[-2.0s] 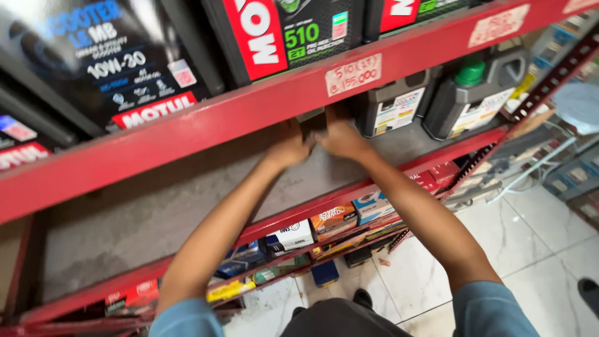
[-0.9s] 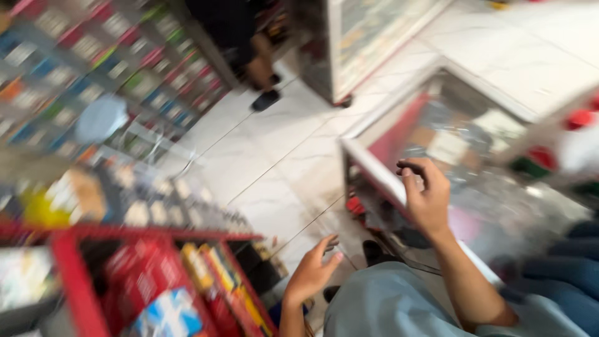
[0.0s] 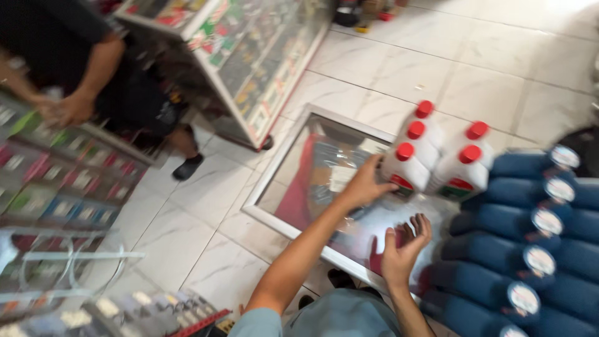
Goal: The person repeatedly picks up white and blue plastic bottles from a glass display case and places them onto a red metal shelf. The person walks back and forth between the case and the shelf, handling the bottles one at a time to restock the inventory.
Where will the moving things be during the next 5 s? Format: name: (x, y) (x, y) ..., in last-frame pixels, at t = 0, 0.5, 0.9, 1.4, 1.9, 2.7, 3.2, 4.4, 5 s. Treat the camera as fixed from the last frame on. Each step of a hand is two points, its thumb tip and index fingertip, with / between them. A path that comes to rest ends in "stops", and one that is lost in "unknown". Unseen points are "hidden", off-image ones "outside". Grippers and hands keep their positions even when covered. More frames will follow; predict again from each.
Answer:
white coolant bottle with red cap: (403, 172) (382, 206) (311, 234) outside outside outside outside outside outside
left hand: (397, 187)/(388, 155) (373, 220)/(374, 188) (317, 245)/(310, 220) (229, 328)/(227, 320) outside outside outside outside outside
right hand: (390, 230)/(420, 214) (376, 225)/(405, 208) (333, 248)/(341, 223) (222, 324)/(223, 304) outside outside outside outside outside

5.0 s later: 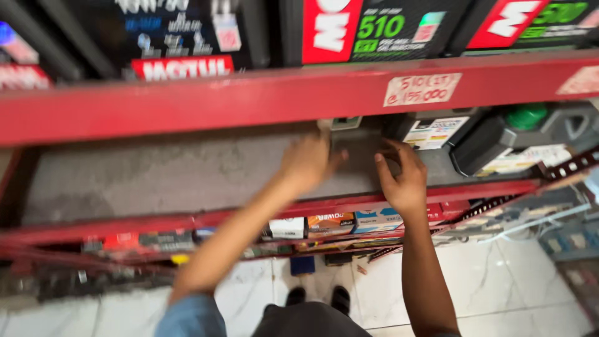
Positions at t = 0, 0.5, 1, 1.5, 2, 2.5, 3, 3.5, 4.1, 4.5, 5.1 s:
white coolant bottle with red cap: hidden hidden outside outside outside outside outside outside outside (377, 327) (366, 246)
left hand: (344, 158)/(324, 136) (345, 223)/(352, 208) unknown
right hand: (379, 155)/(386, 142) (464, 279)/(464, 272) outside outside outside outside outside outside outside (375, 319)/(382, 306) (363, 261)/(382, 221)

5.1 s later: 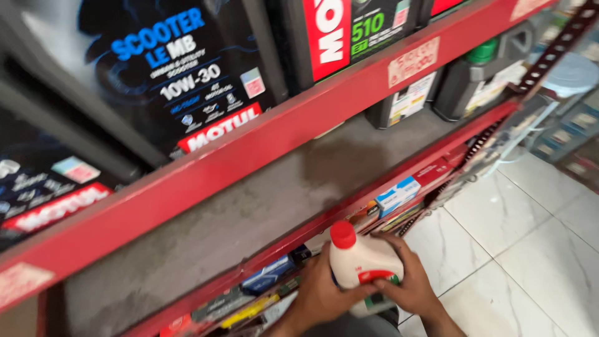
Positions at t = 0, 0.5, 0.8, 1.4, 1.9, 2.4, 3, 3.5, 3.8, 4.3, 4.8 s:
white coolant bottle with red cap: (365, 269) (314, 145) (323, 150) (324, 137) (329, 128) stops
left hand: (375, 286)/(352, 236) (321, 151)/(288, 124) (329, 153)/(300, 123) (321, 159)/(309, 155) (329, 152)/(312, 156) (357, 295)/(355, 288) (396, 321)/(399, 306) outside outside unknown
right hand: (371, 277)/(377, 232) (380, 225)/(377, 205) (383, 208)/(385, 187) (336, 149)/(341, 136) (339, 128)/(349, 117) (454, 262)/(455, 257) outside outside outside outside outside

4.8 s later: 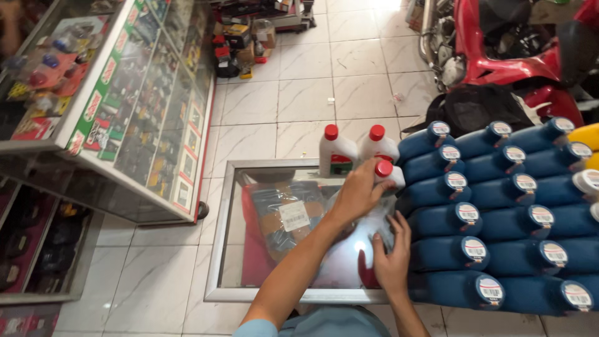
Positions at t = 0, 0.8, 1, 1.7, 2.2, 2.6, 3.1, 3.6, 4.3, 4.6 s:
white coolant bottle with red cap: (385, 181) (319, 254) (296, 275) outside outside hidden hidden hidden hidden hidden
left hand: (392, 181)/(382, 160) (323, 274)/(310, 253) (302, 290)/(291, 281) outside outside unknown
right hand: (377, 235)/(389, 216) (326, 271)/(329, 240) (309, 286)/(304, 260) outside outside unknown

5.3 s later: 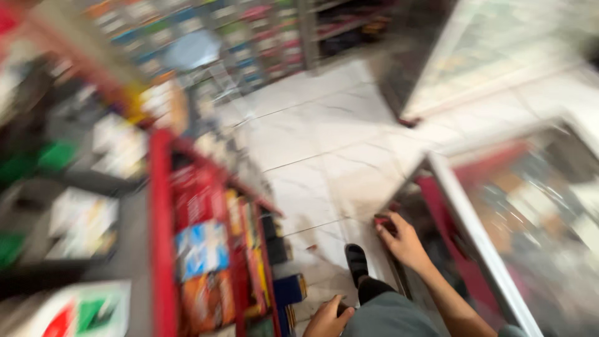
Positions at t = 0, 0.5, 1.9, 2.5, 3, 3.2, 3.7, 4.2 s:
white coolant bottle with red cap: hidden outside outside (516, 238) (378, 195) (307, 196) (144, 244) (66, 257)
left hand: (351, 308)/(343, 296) (385, 254)/(387, 252) outside (501, 242)/(519, 214) (369, 212)/(366, 178) (298, 220)/(283, 191) (155, 270)/(92, 265) (81, 262)/(28, 280)
right hand: (378, 228)/(378, 217) (506, 254)/(509, 246) (565, 319)/(580, 319) (491, 251)/(528, 238) (376, 204)/(387, 170) (315, 201)/(312, 163) (175, 233)/(147, 194) (114, 247)/(67, 221)

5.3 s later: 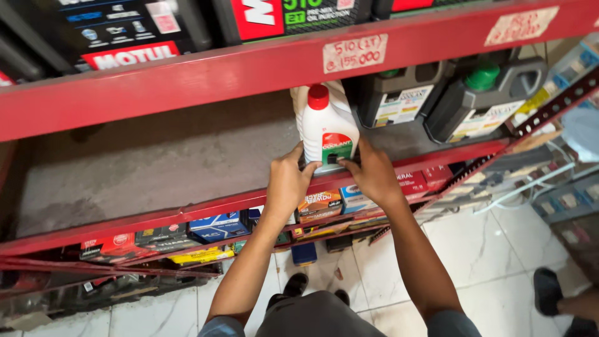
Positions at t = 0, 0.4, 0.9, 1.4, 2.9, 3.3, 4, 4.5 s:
white coolant bottle with red cap: (328, 132) (448, 154) stops
white coolant bottle with red cap: outside outside outside outside outside outside (421, 311) (368, 172)
left hand: (321, 164)/(306, 140) (328, 170)/(305, 145) (408, 294)/(413, 286) outside outside outside (426, 326)/(428, 289) (364, 185)/(350, 152)
right hand: (340, 161)/(350, 137) (398, 202)/(417, 178) outside outside outside outside (419, 330)/(448, 308) (375, 192)/(395, 164)

